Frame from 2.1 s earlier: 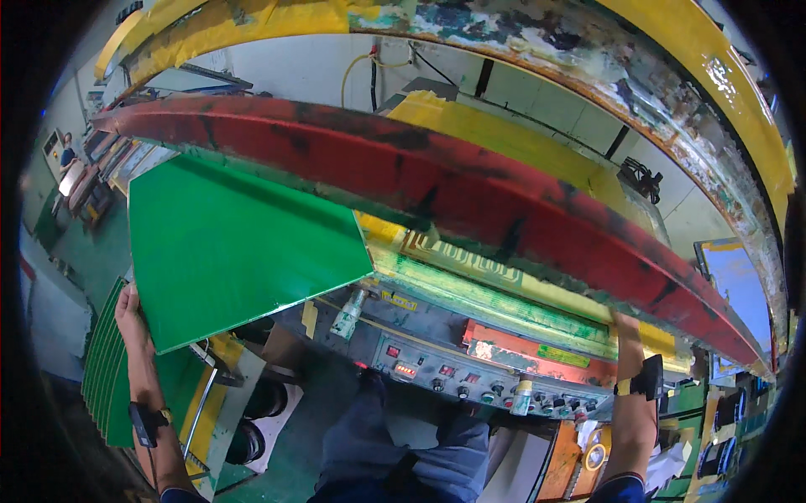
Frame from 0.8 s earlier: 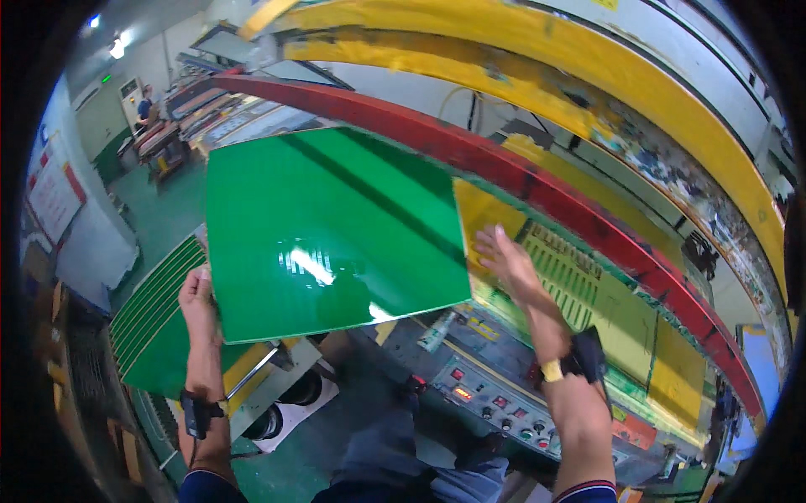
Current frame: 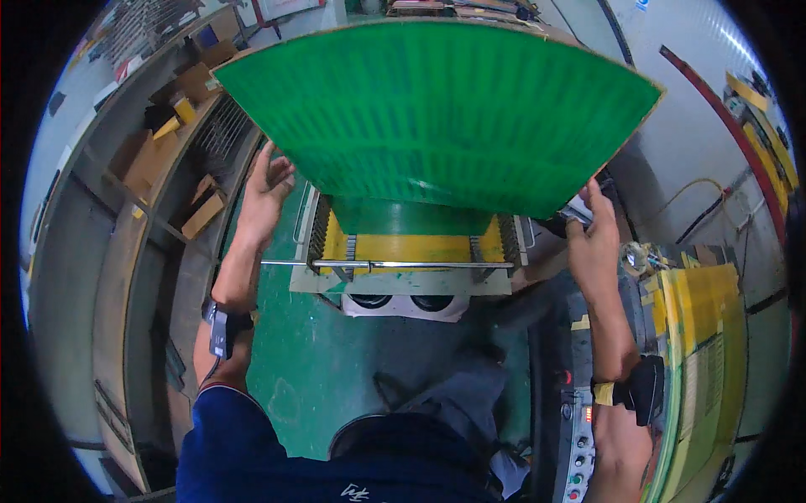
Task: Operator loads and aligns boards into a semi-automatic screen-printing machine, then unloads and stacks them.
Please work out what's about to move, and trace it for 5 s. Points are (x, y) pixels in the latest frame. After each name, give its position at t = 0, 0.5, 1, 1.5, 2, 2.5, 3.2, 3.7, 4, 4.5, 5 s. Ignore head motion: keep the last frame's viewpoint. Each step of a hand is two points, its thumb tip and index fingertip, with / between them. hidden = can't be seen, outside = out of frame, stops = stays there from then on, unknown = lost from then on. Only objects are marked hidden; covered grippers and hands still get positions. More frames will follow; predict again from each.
glossy green circuit board: (435, 123) (398, 140) (392, 151) (445, 215) stops
left hand: (293, 182)/(282, 142) (296, 195)/(283, 162) (288, 202)/(279, 167) (380, 272)/(390, 267) (511, 404)/(521, 406) (517, 404)/(523, 405) (513, 390)/(519, 391) (627, 338)/(632, 332) unknown
right hand: (580, 221)/(592, 176) (535, 206)/(531, 160) (522, 211)/(517, 168) (485, 323)/(488, 312) (564, 440)/(553, 437) (583, 402)/(564, 404) (567, 406)/(543, 417) unknown

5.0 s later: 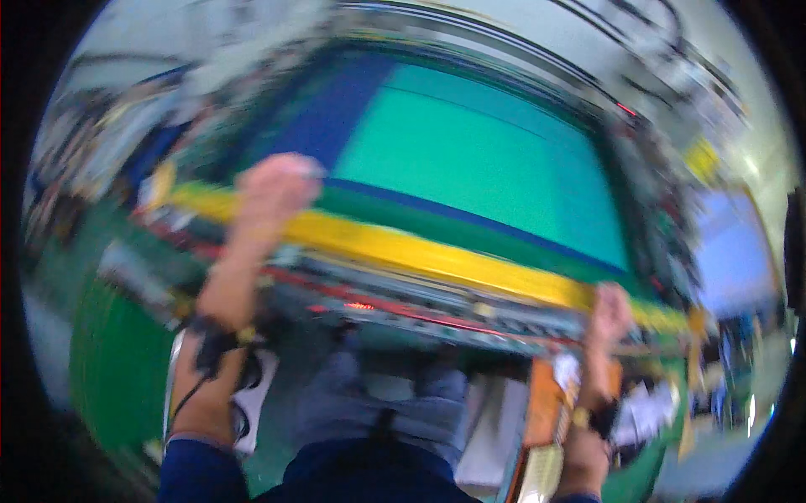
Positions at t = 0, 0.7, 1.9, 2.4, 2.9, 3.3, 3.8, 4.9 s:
left hand: (314, 167)/(320, 176) (321, 162)/(333, 173) (325, 155)/(337, 169) (357, 160)/(364, 173) (341, 159)/(350, 169) (329, 160)/(338, 171) (329, 162)/(337, 169) (309, 156)/(318, 169)
right hand: (611, 296)/(607, 297) (616, 299)/(612, 300) (615, 289)/(609, 301) (626, 293)/(621, 303) (620, 286)/(617, 299) (616, 289)/(610, 298) (610, 295)/(606, 298) (542, 317)/(544, 297)

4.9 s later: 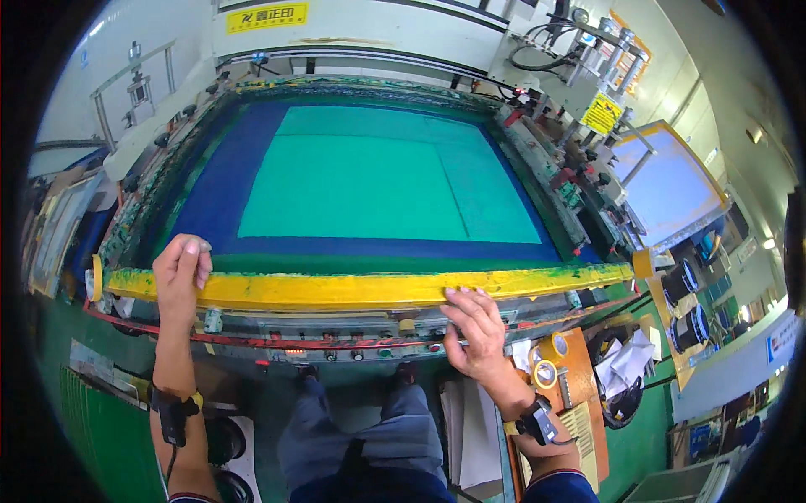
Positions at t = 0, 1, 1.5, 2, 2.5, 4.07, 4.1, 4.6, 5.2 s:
slotted circuit board: hidden (342, 219) (346, 213) (323, 231) (322, 309) (343, 217) stops
left hand: (193, 241)/(204, 250) (256, 247)/(252, 250) (259, 211)/(262, 219) (211, 263)/(216, 256) (202, 365)/(193, 333) (264, 229)/(265, 204) stops
right hand: (456, 326)/(448, 308) (466, 320)/(464, 309) (476, 252)/(473, 250) (459, 200)/(430, 206) (468, 351)/(465, 306) (424, 227)/(426, 223) (425, 226)/(426, 223) (429, 229)/(431, 223) (430, 233)/(431, 226)

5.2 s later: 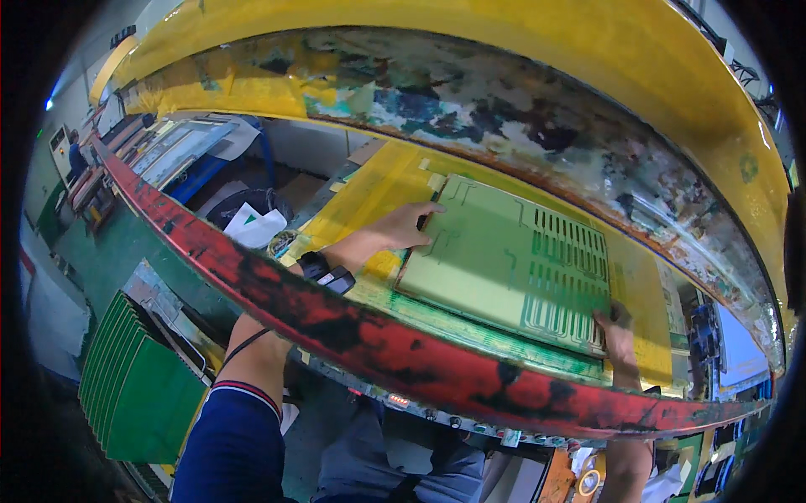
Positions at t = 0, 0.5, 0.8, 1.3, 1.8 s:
slotted circuit board: (516, 262) (519, 264) (520, 256) (510, 260) (501, 270)
left hand: (427, 245)/(440, 212) (420, 272)/(431, 238) (400, 279)/(411, 253) (393, 282)/(398, 261) (389, 453)/(401, 446)
right hand: (599, 316)/(600, 308) (602, 320)/(604, 312) (597, 311)/(600, 304) (596, 317)/(616, 295) (481, 501)/(488, 491)

